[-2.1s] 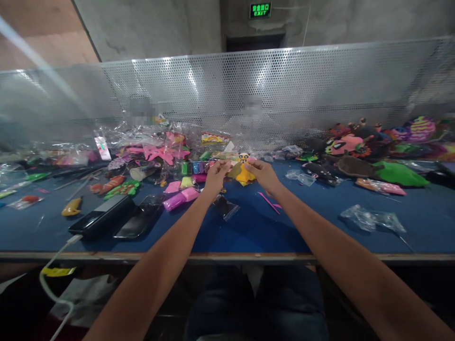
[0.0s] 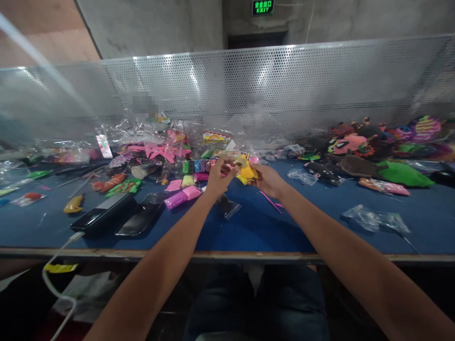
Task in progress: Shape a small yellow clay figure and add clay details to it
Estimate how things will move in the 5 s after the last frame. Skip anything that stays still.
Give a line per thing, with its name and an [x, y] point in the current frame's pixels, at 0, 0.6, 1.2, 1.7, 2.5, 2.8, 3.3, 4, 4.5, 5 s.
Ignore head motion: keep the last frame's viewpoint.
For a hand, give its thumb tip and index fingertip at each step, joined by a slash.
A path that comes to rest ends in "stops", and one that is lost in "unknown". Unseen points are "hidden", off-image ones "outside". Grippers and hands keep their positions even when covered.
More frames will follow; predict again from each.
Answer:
yellow clay figure: [246, 170] [245, 169] [246, 168] [245, 170] [241, 171] [241, 172] [242, 179] stops
left hand: [239, 168]/[234, 162] [235, 167]/[234, 162] [235, 160]/[224, 156] [236, 163]/[230, 159] [236, 165]/[234, 168] [236, 166]/[234, 168] [239, 182]/[234, 175] [242, 182]/[237, 184] [238, 181]/[238, 180] [236, 179]/[236, 182]
right hand: [249, 163]/[244, 167] [247, 162]/[243, 166] [247, 160]/[248, 162] [242, 167]/[245, 162] [241, 167]/[244, 167] [242, 169]/[244, 171] [241, 177]/[240, 175] [242, 186]/[242, 184] [244, 182]/[244, 181] [247, 182]/[245, 181]

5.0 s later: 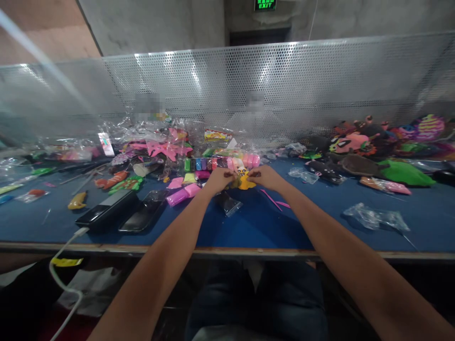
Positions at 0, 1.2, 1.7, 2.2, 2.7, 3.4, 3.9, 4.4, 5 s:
left hand: [237, 177]/[237, 180] [238, 177]/[238, 179] [201, 172]/[208, 167] [186, 167]/[188, 168] [188, 147]/[190, 158] [200, 158]/[193, 155] [198, 151]/[191, 151] [181, 149]/[182, 150] [191, 180]/[194, 178]

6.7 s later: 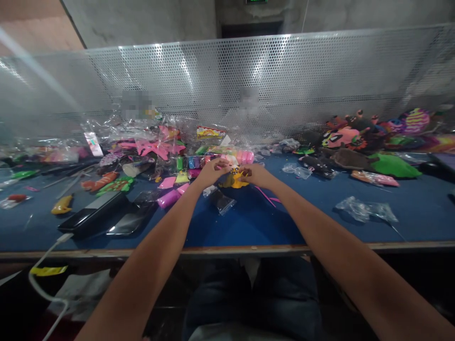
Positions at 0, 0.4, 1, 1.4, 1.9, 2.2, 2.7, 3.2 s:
yellow clay figure: [235, 179] [237, 178] [237, 178] [236, 164] [230, 157] [225, 149] [225, 153] [230, 169]
left hand: [233, 170]/[231, 165] [238, 164]/[237, 167] [236, 167]/[234, 158] [237, 168]/[232, 160] [231, 159]/[228, 160] [230, 153]/[225, 155] [228, 155]/[220, 157] [229, 174]/[222, 168]
right hand: [239, 180]/[237, 175] [239, 180]/[237, 175] [240, 182]/[240, 177] [241, 163]/[241, 164] [247, 156]/[248, 161] [226, 171]/[228, 169] [232, 189]/[230, 188] [243, 169]/[244, 174]

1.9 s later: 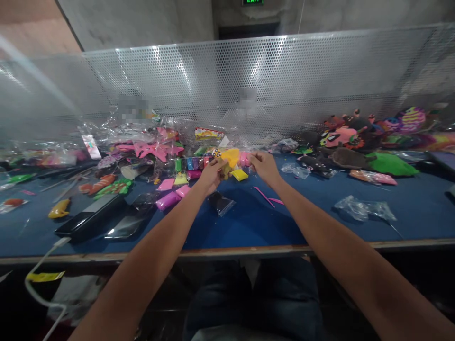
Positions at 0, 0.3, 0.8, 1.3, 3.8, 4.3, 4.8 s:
yellow clay figure: [228, 158] [223, 150] [223, 154] [229, 170] [228, 180] stops
left hand: [229, 160]/[226, 161] [228, 154]/[224, 156] [227, 157]/[218, 159] [228, 175]/[221, 169] [205, 159]/[210, 149] [205, 160]/[210, 149] [213, 163]/[220, 156]
right hand: [245, 157]/[246, 162] [225, 172]/[227, 170] [231, 190]/[229, 189] [242, 170]/[243, 175] unknown

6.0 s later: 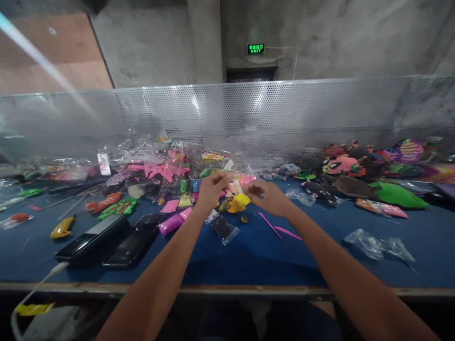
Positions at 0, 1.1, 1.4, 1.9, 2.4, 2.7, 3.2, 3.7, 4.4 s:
left hand: [234, 177]/[234, 182] [244, 184]/[240, 189] [245, 187]/[246, 188] [246, 180]/[243, 185] [249, 183]/[244, 185] [249, 180]/[243, 187] [246, 181]/[243, 184] stops
right hand: [248, 198]/[245, 198] [246, 188]/[247, 193] [247, 188]/[248, 192] [245, 187]/[245, 193] [242, 185]/[247, 195] [246, 184]/[247, 193] stops

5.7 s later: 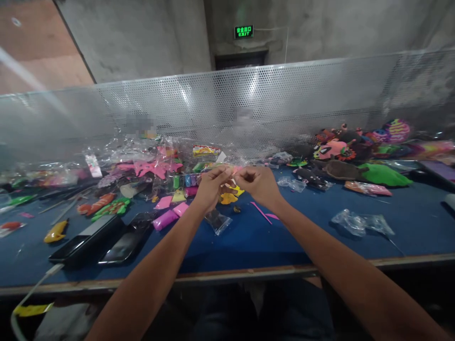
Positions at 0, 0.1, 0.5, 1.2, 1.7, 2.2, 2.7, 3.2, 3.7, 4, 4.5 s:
thin wooden toothpick: hidden hidden hidden hidden [231, 173] [232, 173] [236, 186] [237, 216] [229, 240] [229, 244] [232, 235]
left hand: [234, 170]/[232, 176] [236, 172]/[232, 178] [236, 174]/[234, 177] [230, 170]/[227, 175] [227, 168]/[226, 171] [227, 169]/[227, 177] [232, 187]/[237, 187] [231, 218]/[242, 217] [225, 239]/[232, 244] [223, 242]/[234, 252] [222, 236]/[228, 239]
right hand: [238, 178]/[239, 185] [239, 180]/[242, 187] [238, 183]/[239, 190] [238, 178]/[240, 185] [233, 177]/[233, 183] [233, 175]/[236, 182] [238, 189]/[240, 198] [239, 219]/[238, 227] [230, 244]/[235, 255] [229, 252]/[236, 262] [242, 240]/[246, 251]

